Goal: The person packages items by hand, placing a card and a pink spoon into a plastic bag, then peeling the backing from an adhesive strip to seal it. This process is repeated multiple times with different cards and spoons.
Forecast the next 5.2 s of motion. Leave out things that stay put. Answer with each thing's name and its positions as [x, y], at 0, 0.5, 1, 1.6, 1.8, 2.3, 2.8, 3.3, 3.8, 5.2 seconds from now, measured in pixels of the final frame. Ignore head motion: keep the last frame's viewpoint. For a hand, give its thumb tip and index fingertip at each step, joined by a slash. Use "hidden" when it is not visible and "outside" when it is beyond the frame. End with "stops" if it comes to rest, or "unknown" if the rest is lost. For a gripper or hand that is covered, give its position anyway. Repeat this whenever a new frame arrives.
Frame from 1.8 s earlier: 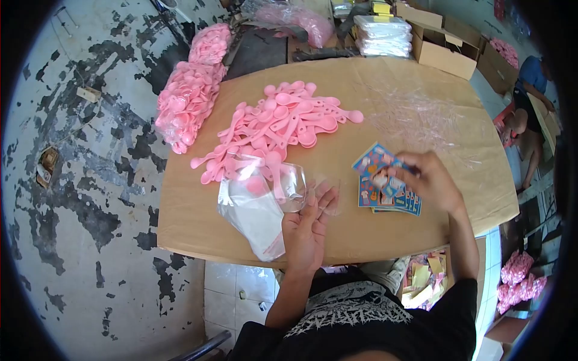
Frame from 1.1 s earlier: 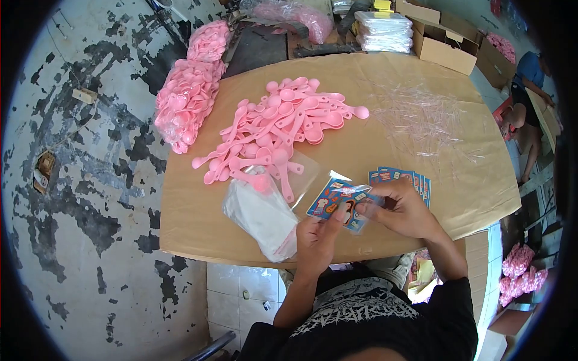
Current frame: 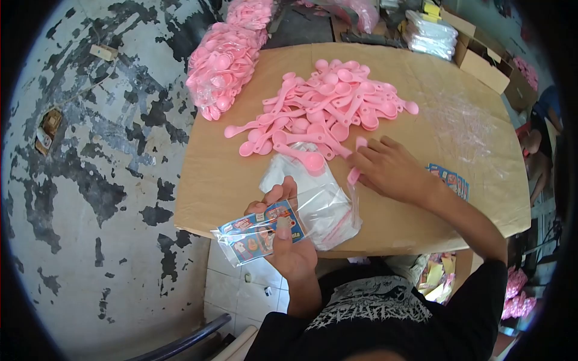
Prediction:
blue picture card with yellow back: [260, 233] [317, 216] [321, 218] [337, 228] [343, 224] [334, 226] [357, 212] [445, 166] [444, 173] [416, 235]
clear plastic bag: [275, 227] [344, 206] [341, 208] [365, 219] [368, 216] [356, 218] [387, 203] [460, 159] [456, 164] [421, 211]
pink plastic spoon: [357, 162] [393, 194] [456, 183] [432, 237] [432, 236] [447, 192] [417, 190] [452, 174] [439, 166] [413, 213]
left hand: [281, 232]/[257, 199] [314, 215]/[316, 185] [329, 215]/[312, 181] [370, 213]/[346, 199] [368, 223]/[343, 196] [375, 217]/[342, 188] [399, 211]/[366, 176] [361, 293]/[417, 212] [432, 334]/[495, 234] [407, 198]/[407, 174]
right hand: [368, 170]/[354, 157] [414, 199]/[417, 185] [473, 163]/[464, 158] [436, 203]/[432, 204] [439, 201]/[435, 206] [470, 169]/[463, 162] [442, 202]/[441, 183] [490, 159]/[491, 157] [473, 155]/[474, 157] [430, 175]/[436, 167]

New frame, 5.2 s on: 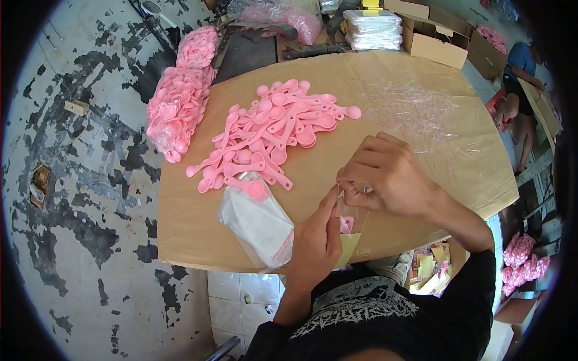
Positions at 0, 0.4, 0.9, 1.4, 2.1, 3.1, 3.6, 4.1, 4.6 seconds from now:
blue picture card with yellow back: [346, 248] [338, 231] [349, 227] [353, 233] [360, 220] [369, 230] [431, 250] hidden hidden
clear plastic bag: [349, 224] [336, 207] [347, 211] [353, 216] [357, 208] [368, 222] [431, 245] hidden hidden
pink plastic spoon: [346, 226] [336, 209] [346, 206] [351, 210] [353, 201] [363, 205] hidden hidden hidden
thin adhesive backing strip: [341, 190] [418, 118] hidden hidden hidden hidden hidden hidden hidden
left hand: [334, 212]/[333, 188] [308, 193]/[314, 174] [327, 194]/[344, 186] [330, 195]/[344, 183] [339, 201]/[346, 184] [357, 216]/[348, 212] [287, 265]/[269, 248] [278, 258]/[273, 242] [269, 255]/[269, 244]
right hand: [350, 187]/[355, 178] [430, 125]/[425, 122] [411, 137]/[405, 116] [361, 216]/[352, 201] [368, 190]/[359, 184] [396, 196]/[386, 202] [436, 233]/[425, 215] [277, 224]/[280, 210] [310, 184]/[299, 184]

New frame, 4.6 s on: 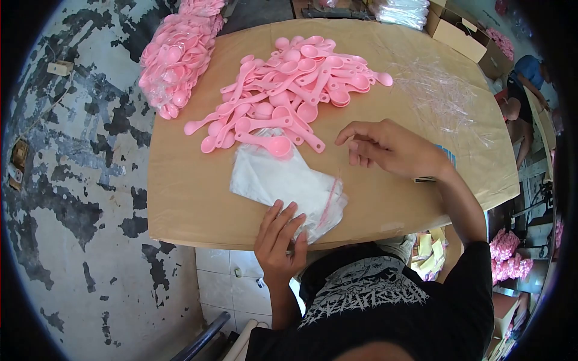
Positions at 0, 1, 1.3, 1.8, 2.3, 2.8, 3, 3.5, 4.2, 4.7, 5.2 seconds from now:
blue picture card with yellow back: [424, 157] [424, 157] [424, 157] [424, 157] [424, 157] [430, 145] [418, 167] [382, 188] [348, 238] [223, 202] [268, 175]
clear plastic bag: hidden hidden [292, 188] [329, 203] [363, 204] [353, 216] [358, 208] [367, 175] [375, 227] [245, 195] [305, 160]
left hand: [299, 230]/[300, 217] [303, 230]/[305, 217] [296, 229]/[296, 213] [362, 252]/[337, 190] [348, 208]/[359, 185] [350, 211]/[352, 193] [352, 206]/[354, 184] [387, 186]/[387, 168] [400, 229]/[390, 196] [251, 195]/[221, 152] [320, 151]/[282, 116]
right hand: [360, 146]/[344, 145] [354, 159]/[350, 143] [324, 172]/[324, 164] [386, 179]/[373, 169] [444, 155]/[443, 142] [451, 156]/[449, 151] [442, 177]/[440, 170] [407, 193]/[403, 184] [380, 219]/[379, 208] [320, 131]/[324, 118] [421, 124]/[411, 118]

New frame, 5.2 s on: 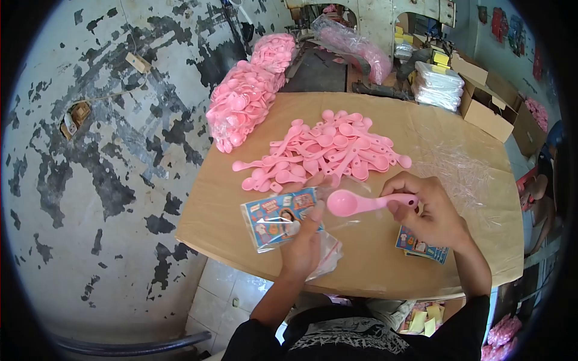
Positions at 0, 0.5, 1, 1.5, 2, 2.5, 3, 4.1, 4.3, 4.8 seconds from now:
blue picture card with yellow back: [283, 218] [384, 203] [383, 293] [353, 301] [357, 307] [362, 313] [363, 267] [389, 172] [386, 170] [386, 182]
clear plastic bag: [305, 213] [414, 191] [383, 269] [358, 284] [367, 283] [368, 296] [375, 244] [391, 149] [390, 155] [392, 169]
pink plastic spoon: [370, 202] [444, 196] [393, 268] [365, 286] [364, 291] [379, 300] [382, 253] [400, 146] [399, 142] [402, 157]
thin adhesive backing strip: hidden hidden hidden hidden [363, 264] [419, 268] [449, 182] hidden hidden hidden
left hand: [317, 210]/[300, 181] [344, 221]/[325, 181] [386, 280]/[398, 252] [349, 272]/[358, 262] [357, 280]/[361, 263] [358, 282]/[372, 273] [354, 229]/[372, 217] [383, 133]/[392, 125] [379, 136]/[391, 127] [374, 148]/[386, 146]
right hand: [394, 204]/[389, 198] [444, 197]/[448, 195] [403, 252]/[408, 226] [366, 272]/[370, 256] [368, 268]/[368, 257] [433, 262]/[441, 257] [457, 185]/[448, 169] [406, 137]/[402, 131] [409, 138]/[402, 132] [423, 153]/[412, 155]

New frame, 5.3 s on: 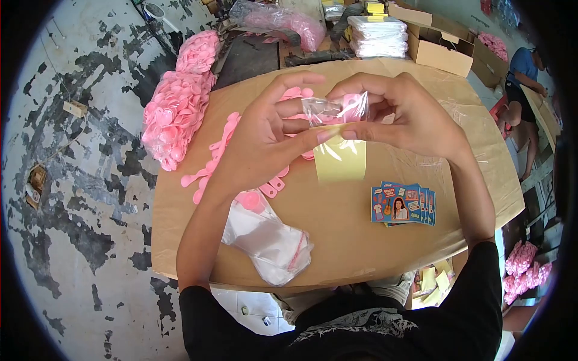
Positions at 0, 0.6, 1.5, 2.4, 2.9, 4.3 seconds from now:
blue picture card with yellow back: [340, 155] [354, 181] hidden hidden hidden hidden
clear plastic bag: [339, 138] [349, 167] hidden hidden hidden hidden
pink plastic spoon: [351, 110] [353, 140] hidden hidden hidden hidden
blue picture card with yellow back: [396, 204] [396, 204] [396, 204] [394, 202] [332, 137] [284, 160]
clear plastic bag: hidden hidden [265, 226] [288, 150] [258, 149] [259, 160]
left hand: [329, 126]/[321, 90] [321, 164]/[326, 146] [247, 261]/[258, 252] [293, 142]/[303, 132] [254, 135]/[266, 125] [252, 152]/[261, 118]
right hand: [352, 133]/[337, 101] [361, 159]/[339, 135] [287, 228]/[294, 222] [409, 209]/[402, 184] [343, 147]/[336, 141] [297, 164]/[288, 156]

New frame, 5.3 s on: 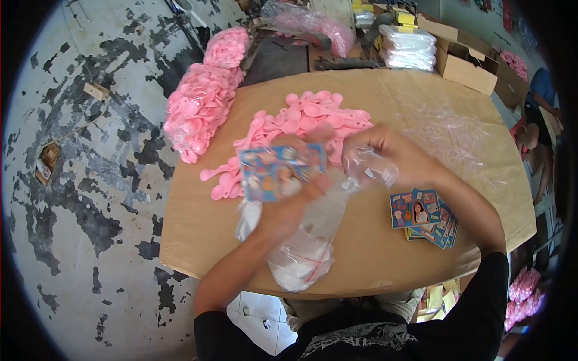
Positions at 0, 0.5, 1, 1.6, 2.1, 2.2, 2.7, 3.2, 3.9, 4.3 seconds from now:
blue picture card with yellow back: [284, 171] [275, 152] [274, 149] [262, 144] [270, 147] [272, 148] [269, 155] [280, 155] [355, 129] [385, 207]
clear plastic bag: [316, 171] [306, 153] [301, 148] [291, 140] [294, 140] [298, 141] [298, 145] [309, 146] [387, 117] [384, 188]
pink plastic spoon: hidden [375, 128] [378, 114] [366, 130] [356, 122] [356, 122] [352, 132] [362, 139] [419, 115] [381, 188]
left hand: [322, 176]/[304, 142] [307, 150]/[290, 118] [305, 145]/[292, 119] [283, 135]/[277, 112] [299, 148]/[285, 119] [307, 150]/[287, 119] [320, 157]/[301, 128] [320, 162]/[302, 132] [301, 143]/[300, 119] [393, 215]/[387, 164]
right hand: [343, 162]/[343, 168] [381, 136]/[366, 116] [386, 115]/[382, 111] [362, 139]/[357, 125] [363, 113]/[355, 117] [360, 118]/[355, 118] [362, 130]/[365, 141] [369, 158]/[364, 138] [424, 96]/[420, 94] [389, 147]/[393, 154]

